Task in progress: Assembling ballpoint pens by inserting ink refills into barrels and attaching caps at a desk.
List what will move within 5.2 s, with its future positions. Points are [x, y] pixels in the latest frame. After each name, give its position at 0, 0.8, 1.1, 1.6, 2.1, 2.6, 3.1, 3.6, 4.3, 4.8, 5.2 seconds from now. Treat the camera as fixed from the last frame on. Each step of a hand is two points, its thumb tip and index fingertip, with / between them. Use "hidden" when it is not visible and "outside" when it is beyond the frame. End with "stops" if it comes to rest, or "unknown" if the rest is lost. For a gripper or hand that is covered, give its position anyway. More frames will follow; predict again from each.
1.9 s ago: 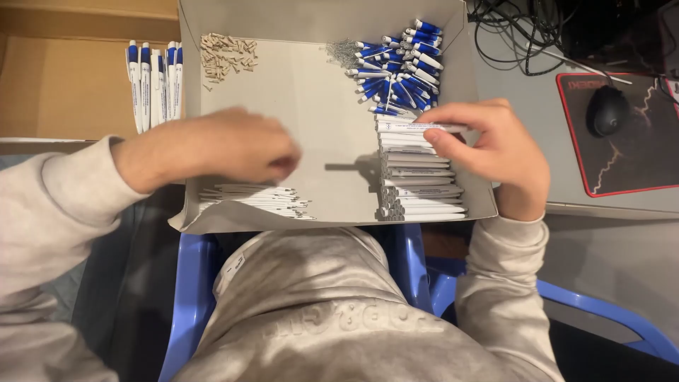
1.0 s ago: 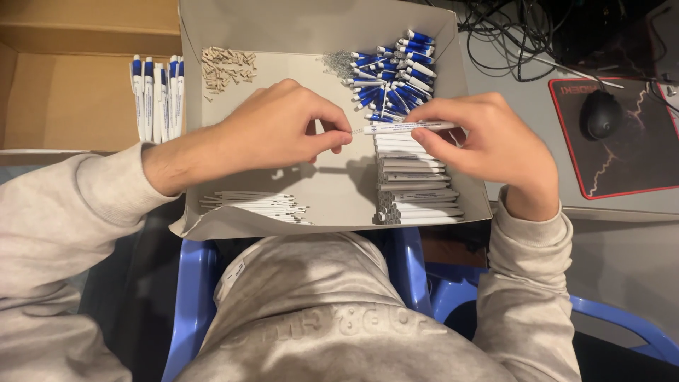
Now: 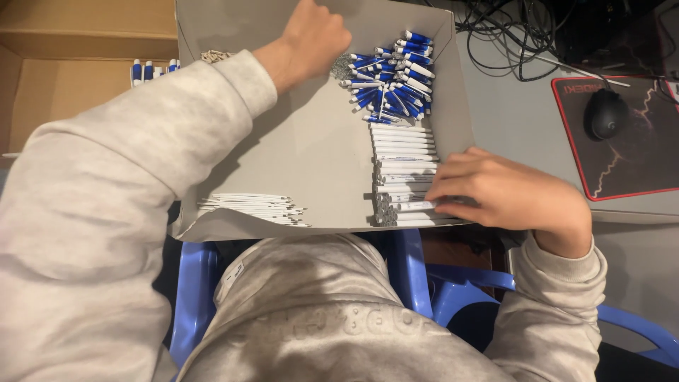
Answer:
white pen barrel: [426, 205] [419, 216] [418, 217] [418, 217] hidden hidden hidden hidden hidden hidden hidden
white printed pen barrel: [136, 114] [136, 114] [136, 114] [129, 117] [139, 36] [341, 168] [349, 164] stops
blue pen cap with white clip: [136, 71] [136, 71] [136, 71] [135, 72] [203, 107] [293, 154] [301, 163] stops
right hand: [437, 211]/[429, 203] [436, 222]/[436, 215] [434, 223]/[433, 218] [436, 217]/[421, 204] [427, 186]/[417, 177] [379, 180]/[369, 169] [384, 165]/[374, 163] [382, 168]/[366, 159] [380, 170]/[364, 160] [383, 158]/[372, 171] [385, 156]/[386, 174]

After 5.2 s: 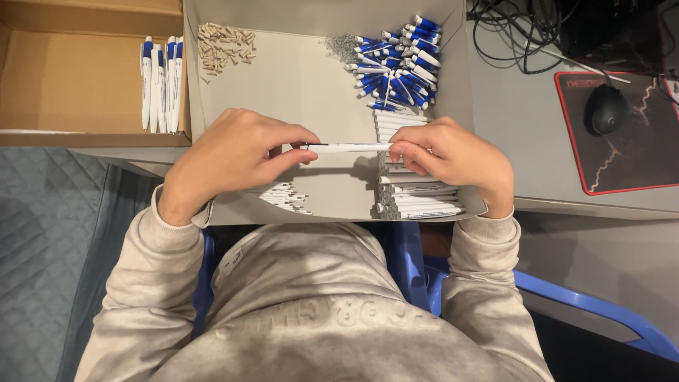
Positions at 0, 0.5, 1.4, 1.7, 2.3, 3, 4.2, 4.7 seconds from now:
white printed pen barrel: [363, 147] [368, 138] [368, 140] [369, 141] [369, 141] [368, 142] [367, 133] [366, 137]
blue pen cap with white clip: [314, 146] [317, 133] [317, 138] [319, 140] [318, 140] [316, 141] [311, 133] [311, 135]
left hand: [309, 155]/[314, 151] [311, 149]/[320, 134] [308, 150]/[318, 134] [302, 145]/[310, 149] [303, 145]/[318, 136] [306, 148]/[318, 134] [294, 136]/[314, 127] [293, 137]/[315, 129]
right hand: [394, 144]/[394, 163] [396, 139]/[395, 158] [397, 134]/[399, 158] [398, 135]/[399, 157] [399, 134]/[401, 159] [399, 135]/[398, 157] [407, 138]/[399, 139] [408, 129]/[408, 150]

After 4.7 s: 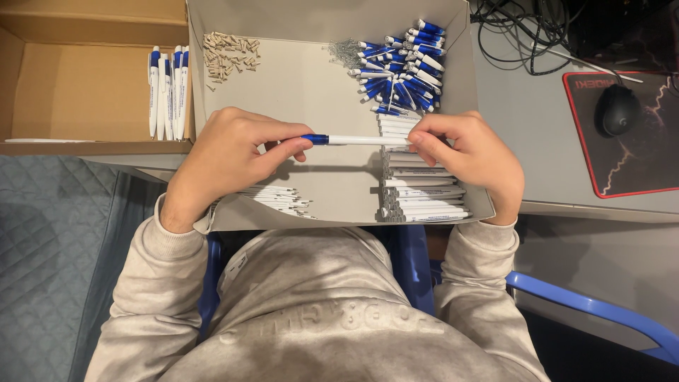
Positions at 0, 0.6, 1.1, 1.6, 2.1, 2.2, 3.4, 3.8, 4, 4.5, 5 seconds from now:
left hand: [297, 141]/[319, 134] [298, 141]/[320, 135] [297, 148]/[311, 143] [291, 148]/[307, 149] [291, 145]/[310, 143] stops
right hand: [413, 132]/[413, 153] [414, 133]/[407, 149] [410, 142]/[409, 158] [408, 147]/[403, 154] [412, 140]/[404, 157] [411, 141]/[403, 156] [414, 138]/[402, 150] [411, 146]/[402, 145] [411, 140]/[403, 153] [411, 144]/[399, 146] [411, 148]/[399, 147]

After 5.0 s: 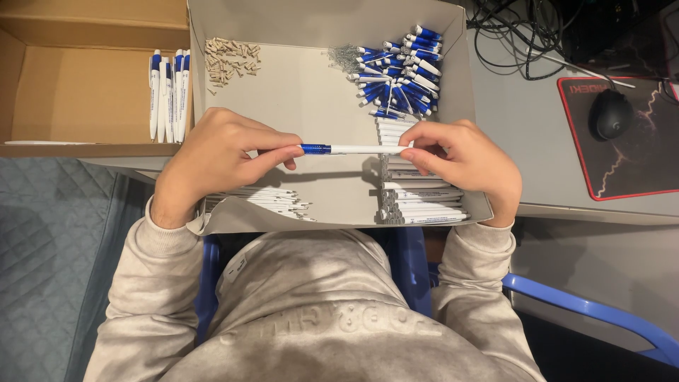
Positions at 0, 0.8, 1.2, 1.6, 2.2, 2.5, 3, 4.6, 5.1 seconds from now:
white printed pen barrel: [372, 150] [374, 147] [374, 147] [374, 145] [375, 144] [374, 145] [376, 145] [386, 137] [380, 139]
left hand: [290, 147]/[310, 145] [293, 145]/[306, 149] [293, 147]/[308, 143] [293, 146]/[301, 158] [300, 152]/[309, 138] [294, 144]/[308, 144] [290, 145]/[297, 160] unknown
right hand: [409, 151]/[397, 150] [408, 148]/[394, 155] [410, 144]/[397, 158] [410, 144]/[395, 151] [411, 143]/[397, 151] [409, 145]/[398, 155] [412, 144]/[398, 151] [425, 138]/[412, 154] [422, 140]/[406, 152]

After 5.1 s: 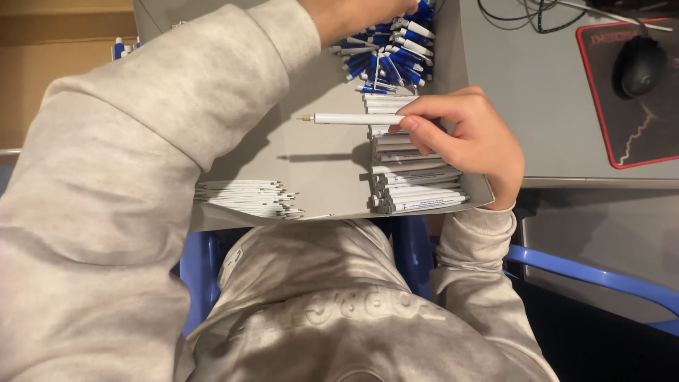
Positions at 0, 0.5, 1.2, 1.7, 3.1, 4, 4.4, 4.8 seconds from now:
white printed pen barrel: [361, 119] [367, 103] [371, 98] [369, 104] [387, 132] stops
small beige plunger: [304, 118] [309, 97] [279, 63] hidden hidden hidden hidden hidden
thin white ink refill: hidden hidden [321, 91] [319, 99] [340, 134] [327, 140] [301, 144] [268, 159]
right hand: [408, 117]/[390, 131] [411, 109]/[402, 124] [411, 104]/[401, 118] [412, 109]/[398, 123] [395, 138]/[379, 133] [398, 137]/[383, 134] [398, 137]/[386, 134] [398, 136]/[379, 133]

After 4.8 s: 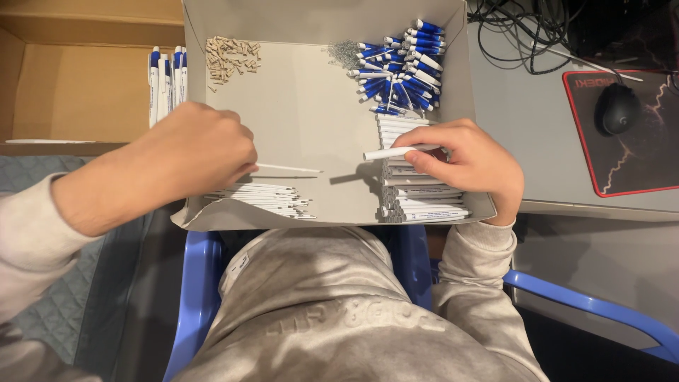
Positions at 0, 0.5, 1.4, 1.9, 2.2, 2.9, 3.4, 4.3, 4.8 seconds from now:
white printed pen barrel: [402, 151] [408, 146] [400, 143] [398, 143] [396, 140] [382, 121] [392, 116] [433, 160] [428, 176]
left hand: [247, 162]/[228, 162] [244, 173]/[246, 165] [359, 160]/[375, 156] [371, 167]/[375, 160] [362, 161]/[373, 153] [351, 146]/[357, 138] [355, 141]/[354, 134] [316, 43]/[319, 49] [316, 26]/[325, 41]
right hand: [408, 153]/[391, 150] [412, 145]/[393, 143] [417, 144]/[396, 141] [414, 135]/[403, 129] [396, 142]/[407, 137] [393, 118]/[388, 113] [399, 116]/[400, 110] [447, 165]/[435, 152] [450, 180]/[442, 170]

